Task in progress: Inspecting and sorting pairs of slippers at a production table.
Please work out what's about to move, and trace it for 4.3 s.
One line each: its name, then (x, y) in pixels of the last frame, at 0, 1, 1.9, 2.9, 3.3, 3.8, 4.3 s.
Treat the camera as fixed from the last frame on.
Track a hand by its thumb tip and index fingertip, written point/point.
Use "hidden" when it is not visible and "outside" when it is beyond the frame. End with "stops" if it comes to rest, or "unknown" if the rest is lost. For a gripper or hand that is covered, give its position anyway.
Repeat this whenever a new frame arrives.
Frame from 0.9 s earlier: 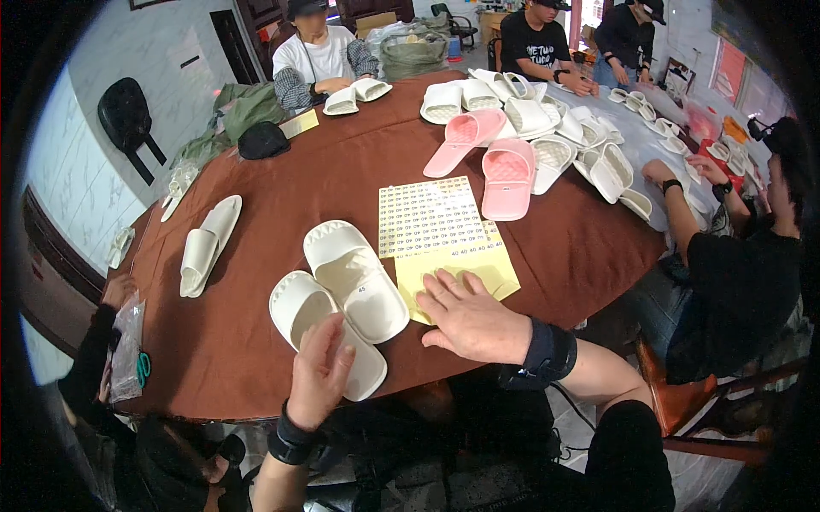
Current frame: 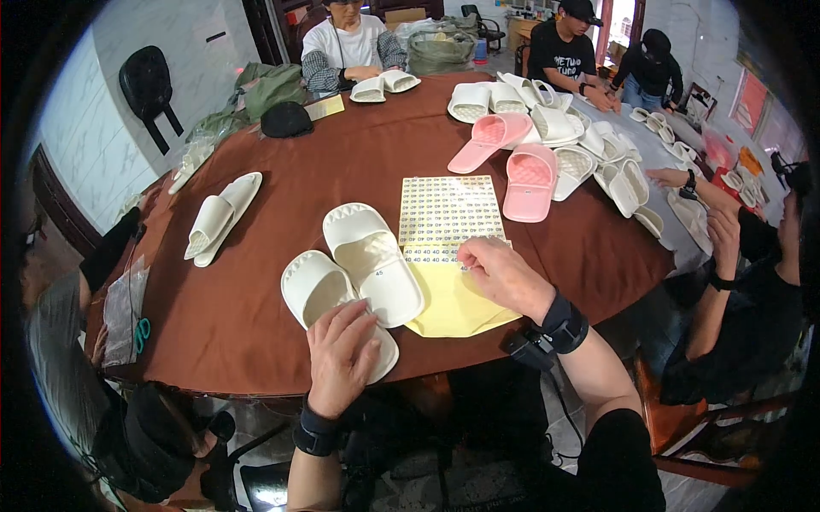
pink slipper: (529, 182) (529, 182) (509, 164) (451, 198) stops
right hand: (471, 268)/(467, 257) (470, 267)/(460, 257) (513, 187)/(509, 170) (470, 265)/(462, 254) (468, 265)/(459, 255) stops

